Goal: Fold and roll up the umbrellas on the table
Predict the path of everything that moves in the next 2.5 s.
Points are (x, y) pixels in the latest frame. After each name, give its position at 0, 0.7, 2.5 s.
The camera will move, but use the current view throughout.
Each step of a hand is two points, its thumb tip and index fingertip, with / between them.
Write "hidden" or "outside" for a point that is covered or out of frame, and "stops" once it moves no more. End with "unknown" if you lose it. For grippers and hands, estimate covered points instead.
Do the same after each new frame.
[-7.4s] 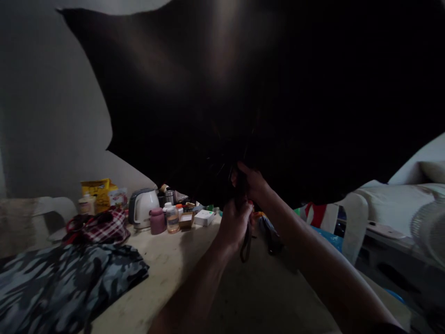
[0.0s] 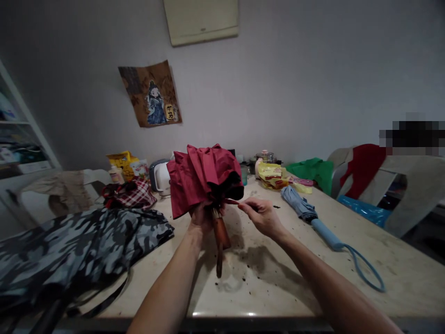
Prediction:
right hand: (240, 205)/(240, 213) (260, 191)/(263, 200) (253, 188)/(253, 191)

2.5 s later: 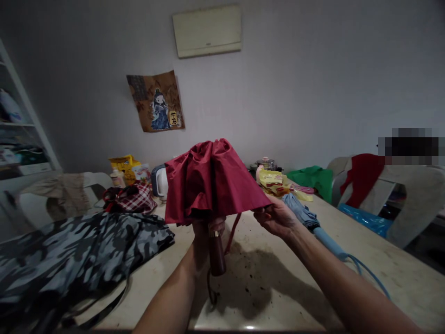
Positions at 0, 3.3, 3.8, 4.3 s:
right hand: (257, 195)/(256, 198) (236, 199)/(236, 201) (232, 213)/(234, 219) (242, 197)/(242, 201)

